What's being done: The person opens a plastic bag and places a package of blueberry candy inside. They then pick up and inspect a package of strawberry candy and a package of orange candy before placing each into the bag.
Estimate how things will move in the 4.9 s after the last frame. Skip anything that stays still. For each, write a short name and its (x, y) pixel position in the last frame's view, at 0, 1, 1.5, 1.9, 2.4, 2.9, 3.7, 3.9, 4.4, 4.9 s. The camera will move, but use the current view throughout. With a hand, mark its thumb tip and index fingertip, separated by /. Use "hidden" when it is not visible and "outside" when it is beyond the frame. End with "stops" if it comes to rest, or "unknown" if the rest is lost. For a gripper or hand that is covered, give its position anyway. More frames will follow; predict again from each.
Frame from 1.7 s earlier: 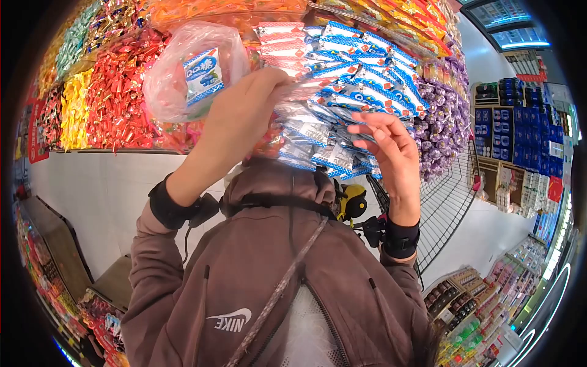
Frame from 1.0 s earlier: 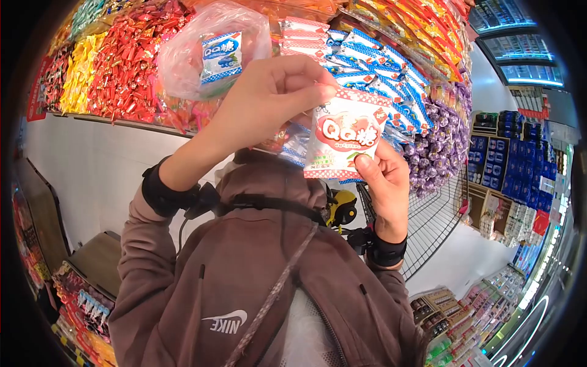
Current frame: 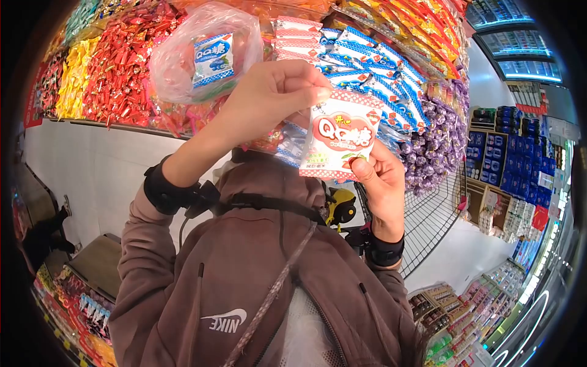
pink and white QQ candy packet: (341, 135) (344, 155) (348, 114) (353, 125) (350, 133) (354, 134) (367, 131) (369, 129) (360, 121) (343, 112)
left hand: (327, 92)/(327, 89) (341, 141)/(359, 117) (345, 120)/(342, 91) (336, 145)/(342, 114) (325, 154)/(338, 116) (331, 152)/(342, 112) (350, 142)/(354, 115) (351, 139)/(357, 112) (339, 132)/(346, 106) (318, 124)/(325, 100)
right hand: (358, 162)/(345, 136) (361, 164)/(340, 139) (365, 146)/(361, 129) (364, 151)/(366, 138) (360, 159)/(367, 151) unknown

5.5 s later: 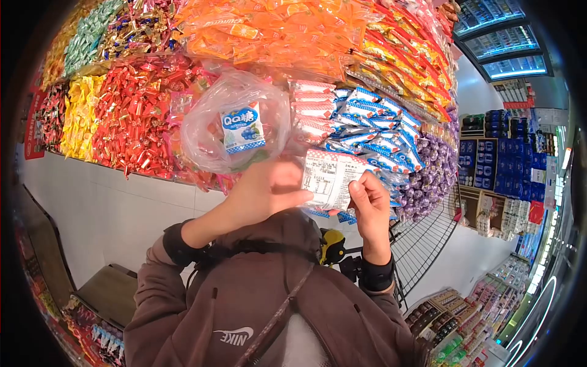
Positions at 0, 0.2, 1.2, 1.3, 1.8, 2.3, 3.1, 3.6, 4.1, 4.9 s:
pink and white QQ candy packet: (332, 180) (330, 185) (324, 201) (323, 200) (318, 190) (316, 187) (329, 196) (318, 229) (336, 186) (330, 186)
left hand: (303, 198)/(304, 186) (299, 202)/(303, 190) (300, 209)/(303, 199) (297, 209)/(301, 198) (292, 194)/(291, 193) (292, 190)/(291, 190) (308, 197)/(308, 198) (335, 230)/(339, 231) (307, 195)/(314, 187) (297, 203)/(309, 191)
right hand: (355, 182)/(345, 186) (351, 189)/(343, 192) (331, 224)/(335, 205) (330, 222)/(334, 202) (327, 213)/(329, 193) (341, 201)/(328, 192) (352, 210)/(340, 198) (358, 214)/(356, 205) (370, 185)/(367, 189) (366, 181)/(359, 184)

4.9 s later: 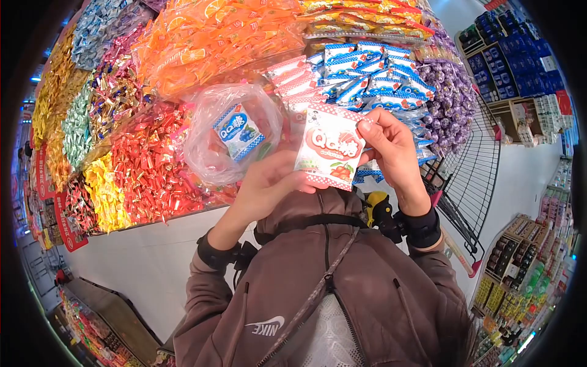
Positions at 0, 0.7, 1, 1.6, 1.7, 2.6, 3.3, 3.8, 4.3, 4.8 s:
pink and white QQ candy packet: (331, 146) (239, 135) (243, 133) (234, 136) (231, 135) hidden (248, 160) stops
translucent plastic bag: (233, 132) (235, 133) (232, 133) (226, 133) (221, 129) (201, 109) (228, 133) (245, 120) (257, 146) (259, 141)
left hand: (304, 176)/(313, 160) (226, 149)/(218, 132) (227, 137)/(208, 107) (194, 151)/(189, 149) (183, 150)/(182, 145) (142, 131)/(151, 121) (178, 155)/(162, 139) (248, 126)/(240, 84) (304, 170)/(315, 143) (305, 150)/(310, 129)
right hand: (363, 124)/(360, 130) (345, 137)/(340, 145) (294, 151)/(293, 136) (246, 112)/(257, 107) (241, 98)/(251, 93) (239, 49)/(247, 58) (328, 83)/(326, 74) (410, 18)/(409, 13) (404, 11)/(403, 6) (403, 9)/(402, 5)

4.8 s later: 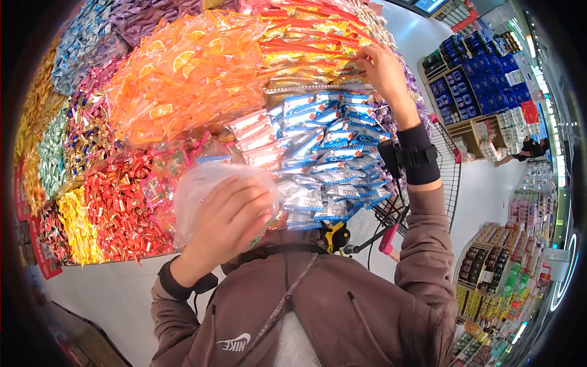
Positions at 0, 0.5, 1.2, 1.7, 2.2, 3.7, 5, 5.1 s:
translucent plastic bag: (223, 200) (229, 214) (233, 223) stops
yellow and orange candy packet: (353, 64) (370, 91) (343, 178) (337, 198) (342, 202) (347, 200) (344, 183) (343, 183)
left hand: (263, 217)/(267, 202) (282, 240)/(291, 226) (303, 260)/(306, 229) (322, 222)/(320, 195) (326, 228)/(323, 201) unknown
right hand: (364, 61)/(363, 56) (399, 83)/(401, 79) (369, 161)/(368, 159) (355, 175)/(353, 174) (362, 178)/(357, 177) (367, 176)/(362, 173) (378, 175)/(348, 166) (376, 173)/(347, 165)

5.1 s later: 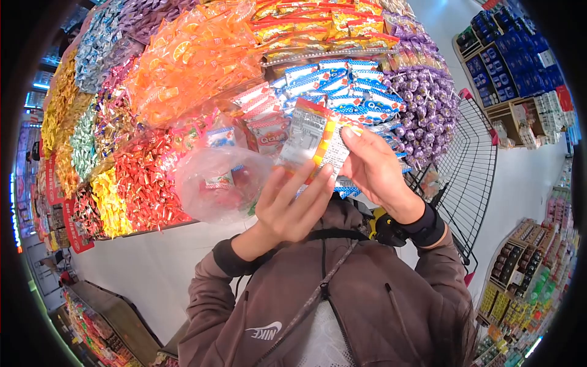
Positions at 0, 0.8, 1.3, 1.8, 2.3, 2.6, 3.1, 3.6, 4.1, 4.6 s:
yellow and orange candy packet: (316, 140) (314, 140) (312, 139) (313, 141) (316, 140) (317, 141) (304, 139) (320, 147) stops
left hand: (321, 189)/(327, 183) (317, 189)/(316, 186) (316, 191)/(315, 186) (317, 192)/(321, 184) (316, 191)/(320, 183) (317, 191)/(321, 184) (299, 170)/(291, 147) (294, 180)/(290, 152) stops
right hand: (350, 127)/(321, 122) (345, 124)/(317, 119) (344, 125)/(316, 120) (346, 121)/(320, 119) (327, 142)/(318, 121) (327, 143)/(319, 120) (334, 140)/(324, 112) (344, 141)/(346, 108) (344, 142)/(341, 115) (356, 124)/(339, 116)

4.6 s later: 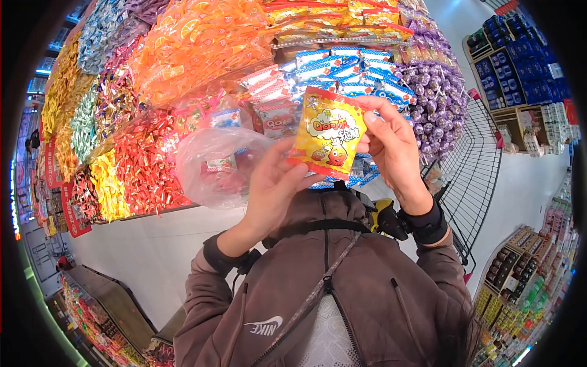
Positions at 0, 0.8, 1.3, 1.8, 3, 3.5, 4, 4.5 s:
translucent plastic bag: (224, 169) (224, 169) (224, 169) (216, 161) (201, 149) (179, 136) (196, 156) (191, 155)
yellow and orange candy packet: (330, 133) (330, 130) (282, 150) (229, 190) (211, 154) (187, 142) (201, 154) (201, 154)
right hand: (372, 110)/(354, 101) (370, 109)/(353, 100) (327, 148)/(313, 134) (277, 173)/(266, 153) (229, 140)/(227, 117) (194, 118)/(185, 100) (238, 78)/(241, 45) (381, 81)/(379, 70)

